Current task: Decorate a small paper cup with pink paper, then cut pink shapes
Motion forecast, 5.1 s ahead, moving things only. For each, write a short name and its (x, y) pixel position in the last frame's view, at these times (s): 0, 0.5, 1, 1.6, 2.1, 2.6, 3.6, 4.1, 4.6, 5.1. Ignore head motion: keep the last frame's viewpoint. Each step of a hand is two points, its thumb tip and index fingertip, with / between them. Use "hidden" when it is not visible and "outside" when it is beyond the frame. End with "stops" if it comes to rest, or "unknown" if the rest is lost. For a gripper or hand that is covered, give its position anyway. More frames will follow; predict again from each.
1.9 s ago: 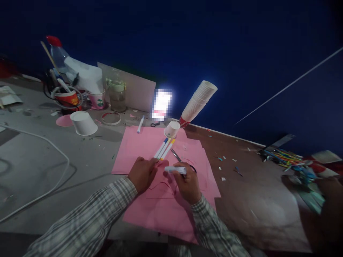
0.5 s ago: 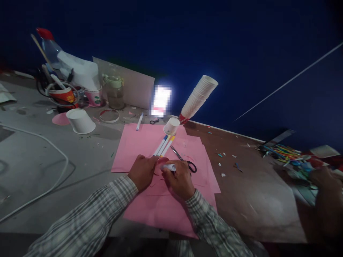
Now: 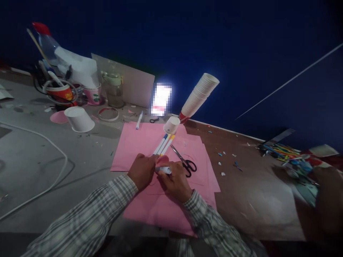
white marker: (164, 170) (171, 167) (170, 167) (165, 170) (167, 167) (178, 162) (181, 154) (169, 169) stops
left hand: (155, 163)/(160, 160) (155, 162)/(160, 159) (155, 162)/(160, 159) (155, 163)/(159, 161) (155, 163)/(159, 160) (156, 161)/(159, 159) (160, 165)/(162, 150) (154, 163)/(159, 152) stops
right hand: (161, 170)/(159, 168) (168, 166)/(168, 165) (166, 167)/(166, 166) (161, 169)/(160, 168) (165, 166)/(165, 165) (177, 159)/(177, 158) (176, 158)/(179, 149) (167, 170)/(163, 165) unknown

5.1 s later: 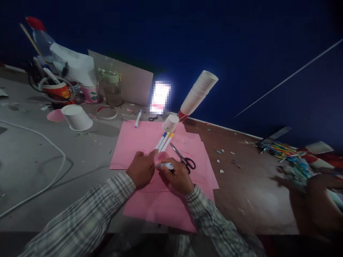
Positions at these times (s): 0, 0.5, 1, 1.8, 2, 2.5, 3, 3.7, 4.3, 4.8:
white marker: (166, 166) (174, 162) (174, 162) (172, 163) (166, 168) (175, 164) (171, 165) (173, 153) (182, 151) (193, 154)
pink paper circle: (160, 158) (161, 160) (161, 162) (160, 161) (160, 159) (161, 161) (161, 163) (162, 164) (168, 154) (158, 156)
left hand: (154, 162)/(158, 150) (153, 162)/(158, 150) (154, 162)/(159, 151) (153, 163)/(159, 151) (153, 163)/(158, 150) (152, 163)/(158, 151) (154, 162)/(159, 150) (155, 162)/(160, 152) (161, 161)/(157, 143) (148, 161)/(152, 143)
right hand: (162, 165)/(161, 164) (171, 161)/(169, 160) (167, 161)/(167, 160) (167, 161)/(166, 161) (162, 167)/(161, 165) (170, 162)/(169, 162) (166, 165)/(167, 164) (170, 158)/(169, 147) (176, 156)/(182, 146) (189, 157)/(191, 150)

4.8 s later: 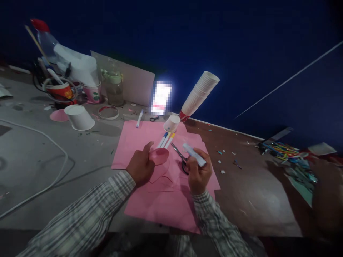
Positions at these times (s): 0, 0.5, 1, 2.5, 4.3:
white marker: (194, 154) (165, 166) (173, 161) (169, 163) (177, 164)
left hand: (149, 161)/(153, 143) (151, 163)/(156, 148) (151, 164)/(155, 148) (151, 165)/(157, 151) (153, 160)/(158, 148)
right hand: (190, 157)/(191, 150) (161, 165)/(161, 164) (168, 161)/(169, 161) (162, 163)/(162, 161) (174, 165)/(170, 162)

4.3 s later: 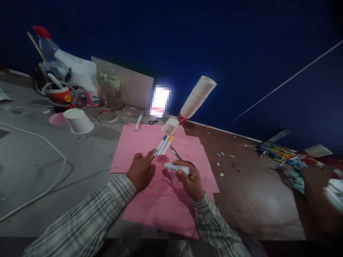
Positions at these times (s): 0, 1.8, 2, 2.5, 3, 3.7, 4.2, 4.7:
white marker: (177, 168) (178, 164) (169, 166) (174, 164) (173, 166) (174, 156) (180, 154) (179, 164)
pink paper circle: (161, 163) (161, 164) (161, 163) (161, 163) (160, 166) (164, 170) (166, 162) (161, 164)
right hand: (174, 168)/(170, 165) (173, 162)/(171, 162) (163, 165)/(162, 164) (168, 163)/(167, 164) (167, 166)/(167, 166) (171, 160)/(169, 149) (176, 157)/(179, 148) (175, 164)/(173, 160)

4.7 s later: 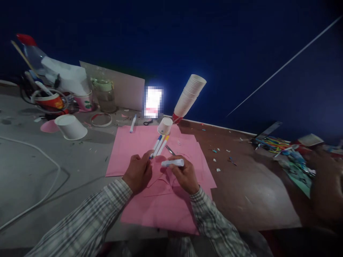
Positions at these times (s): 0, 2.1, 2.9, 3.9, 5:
white marker: (173, 163) (183, 152) (168, 166) (167, 168) (173, 153)
right hand: (169, 163)/(167, 159) (178, 156)/(176, 148) (163, 166)/(162, 166) (163, 167)/(161, 168) (168, 160)/(167, 148)

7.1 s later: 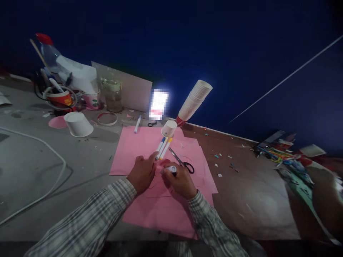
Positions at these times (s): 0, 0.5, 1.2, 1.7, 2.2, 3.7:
white marker: (170, 169) (167, 169) (167, 168) (173, 167) (171, 168) (177, 156)
right hand: (165, 169)/(163, 169) (162, 169)/(160, 170) (161, 167)/(160, 167) (167, 165)/(165, 165) (165, 167)/(164, 166) (174, 159)/(173, 150)

